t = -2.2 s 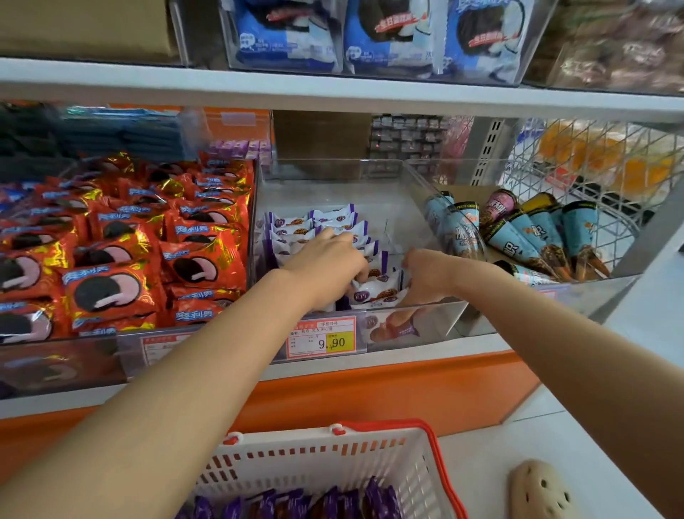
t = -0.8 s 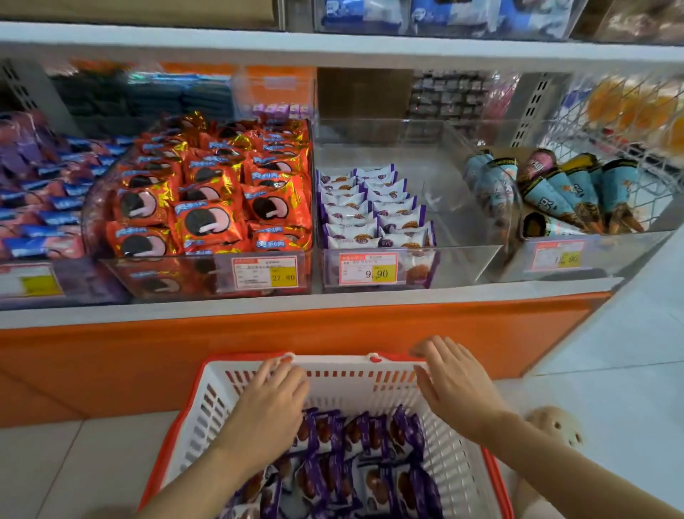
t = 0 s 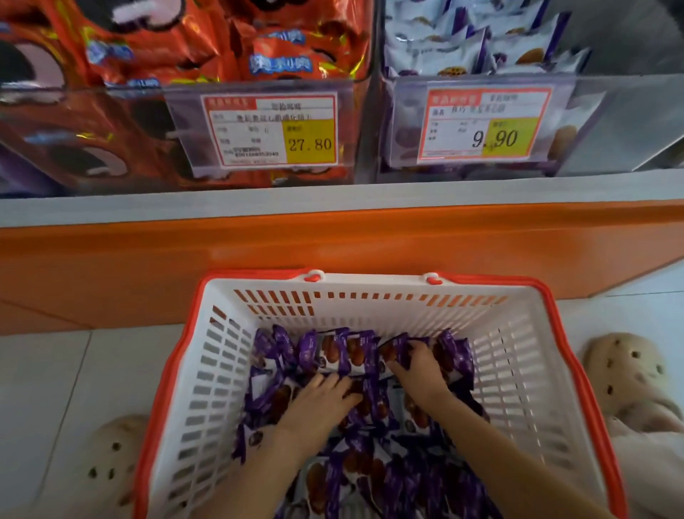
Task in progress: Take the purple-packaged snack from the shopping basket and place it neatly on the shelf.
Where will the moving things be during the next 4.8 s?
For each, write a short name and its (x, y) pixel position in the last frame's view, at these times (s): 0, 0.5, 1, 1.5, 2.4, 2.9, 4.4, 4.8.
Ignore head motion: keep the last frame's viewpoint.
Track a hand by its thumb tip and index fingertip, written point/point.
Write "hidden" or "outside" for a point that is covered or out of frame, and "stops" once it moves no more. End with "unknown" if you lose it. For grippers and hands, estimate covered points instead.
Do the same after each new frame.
purple and white snack packet: hidden hidden (402, 392) outside hidden outside outside outside
purple and white snack packet: (393, 353) (399, 360) (449, 379) (664, 468) outside outside hidden hidden
left hand: (326, 406)/(362, 381) (341, 394)/(332, 360) (414, 401)/(374, 369) outside/(483, 475) unknown
right hand: (388, 360)/(407, 341) (393, 358)/(402, 358) (452, 404)/(445, 359) outside/(683, 426) outside outside outside outside

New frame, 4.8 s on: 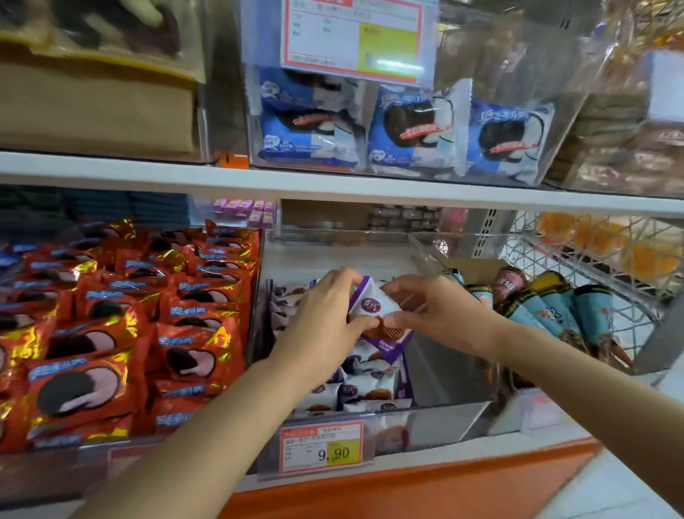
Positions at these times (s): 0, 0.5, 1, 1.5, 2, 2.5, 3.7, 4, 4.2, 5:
purple and white snack packet: (379, 317) (384, 298) (369, 297) (387, 305) stops
left hand: (377, 308)/(367, 277) (358, 349)/(354, 321) (359, 353)/(356, 327) (378, 375)/(365, 377) (368, 361)/(353, 364) outside/(320, 487) outside outside outside outside
right hand: (381, 319)/(373, 292) (395, 289)/(392, 281) (382, 292)/(373, 274) (390, 370)/(390, 357) (396, 340)/(393, 328) (429, 497)/(408, 455) outside outside outside outside

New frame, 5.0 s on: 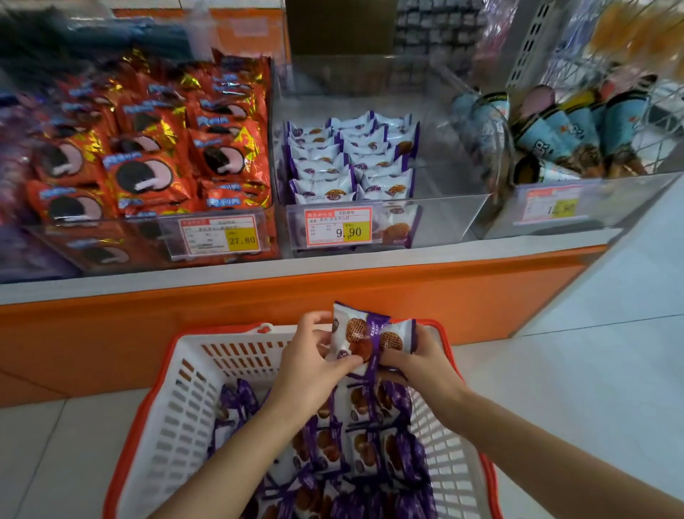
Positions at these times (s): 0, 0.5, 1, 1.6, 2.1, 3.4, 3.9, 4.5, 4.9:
purple and white snack packet: (392, 344) (453, 255) (431, 114) (393, 136) (395, 141) hidden hidden hidden hidden
purple and white snack packet: (358, 337) (339, 173) (362, 141) (361, 145) (360, 144) (415, 108) (403, 149) (400, 143) (411, 147)
left hand: (364, 350)/(337, 310) (342, 189)/(326, 142) (347, 163)/(340, 135) (348, 165)/(336, 147) (348, 164)/(338, 148) (357, 156)/(348, 160) (361, 209)/(361, 198) (357, 210)/(359, 202) (324, 261)/(351, 212)
right hand: (374, 357)/(378, 333) (436, 265)/(442, 244) (429, 123)/(442, 96) (404, 145)/(403, 129) (405, 142)/(402, 114) (411, 109)/(420, 83) (422, 147)/(404, 137) (419, 149)/(408, 129) (428, 146)/(428, 142)

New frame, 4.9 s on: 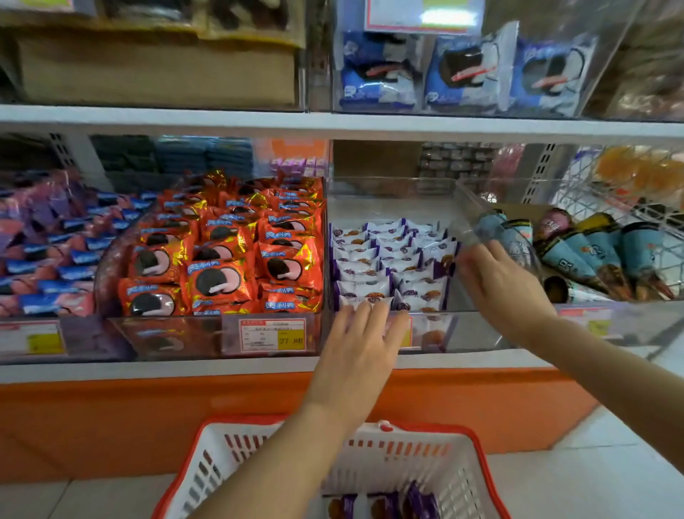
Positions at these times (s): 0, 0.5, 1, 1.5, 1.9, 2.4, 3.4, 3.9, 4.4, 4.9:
purple and white snack packet: hidden outside outside outside outside (384, 512) (510, 354) (448, 256) (436, 256) (435, 257)
purple and white snack packet: hidden outside outside outside outside (327, 496) (424, 343) (414, 343) stops
left hand: (364, 363)/(391, 318) (308, 506)/(343, 437) outside/(319, 510) outside outside outside/(308, 509) (429, 356)/(404, 320) (415, 352)/(393, 328) stops
right hand: (462, 263)/(461, 258) (455, 424)/(442, 409) outside/(364, 515) outside outside outside/(386, 497) (507, 363)/(514, 339) (470, 260)/(464, 232) (450, 261)/(441, 242) (453, 261)/(436, 245)

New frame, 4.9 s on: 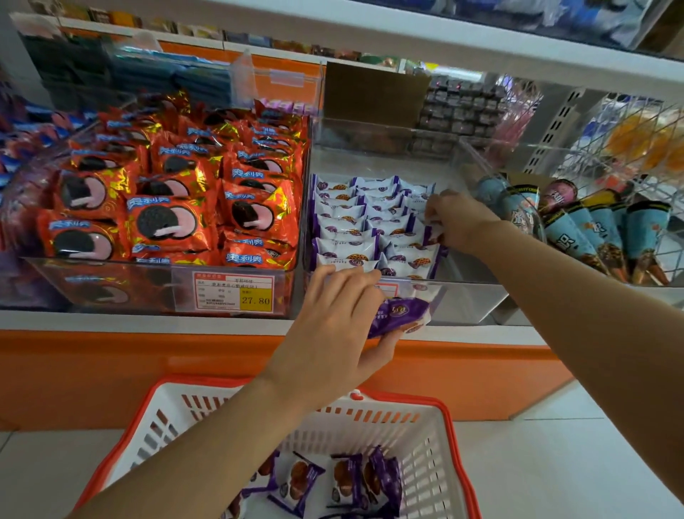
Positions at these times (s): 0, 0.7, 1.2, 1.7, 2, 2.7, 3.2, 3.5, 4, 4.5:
purple and white snack packet: (426, 222) (459, 211) hidden hidden hidden hidden hidden hidden hidden hidden
purple and white snack packet: (398, 316) (415, 278) (474, 195) (437, 238) (435, 244) (441, 235) stops
purple and white snack packet: hidden hidden hidden hidden hidden hidden hidden hidden outside (287, 481)
left hand: (398, 324)/(375, 297) (415, 262)/(394, 258) (393, 292)/(393, 271) (378, 314)/(386, 277) (380, 321)/(385, 276) (372, 335)/(383, 280) (242, 488)/(261, 471) outside/(271, 518) outside (288, 481)/(280, 458)
right hand: (446, 227)/(430, 208) (437, 278)/(443, 221) (474, 202)/(488, 198) (459, 226)/(439, 216) (453, 235)/(432, 226) (450, 251)/(443, 237) (394, 446)/(376, 423) outside/(311, 499) outside outside/(334, 483)

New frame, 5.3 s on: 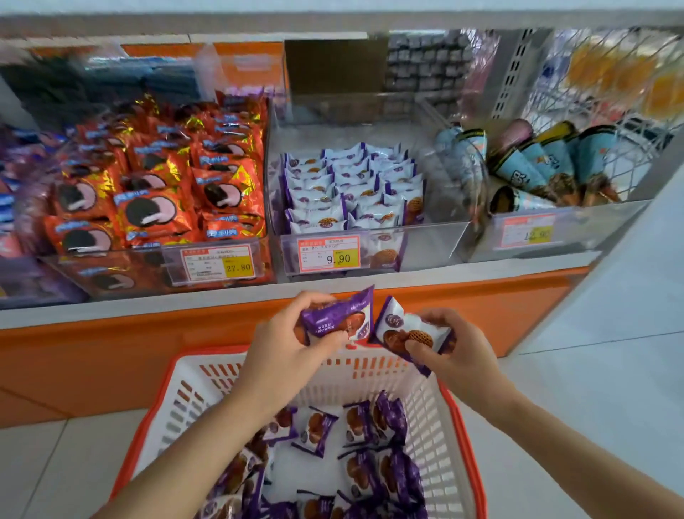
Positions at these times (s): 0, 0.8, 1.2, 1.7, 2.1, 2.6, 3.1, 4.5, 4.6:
purple and white snack packet: (411, 335) (404, 202) (404, 210) (394, 197) stops
purple and white snack packet: (340, 319) (370, 289) (370, 289) (367, 269) (363, 238) (363, 200) (423, 204) (418, 214) (418, 214)
left hand: (351, 333)/(342, 303) (364, 315)/(359, 279) (364, 317)/(360, 279) (377, 284)/(367, 246) (367, 250)/(343, 215) (375, 213)/(334, 193) (352, 269)/(339, 234) (331, 356)/(335, 326) (308, 416)/(314, 375)
right hand: (404, 342)/(415, 319) (430, 190)/(427, 180) (424, 207)/(402, 194) (401, 190)/(396, 174) (384, 241)/(383, 210) (373, 220)/(367, 219) (426, 195)/(415, 177) (408, 321)/(394, 298) (401, 373)/(383, 337)

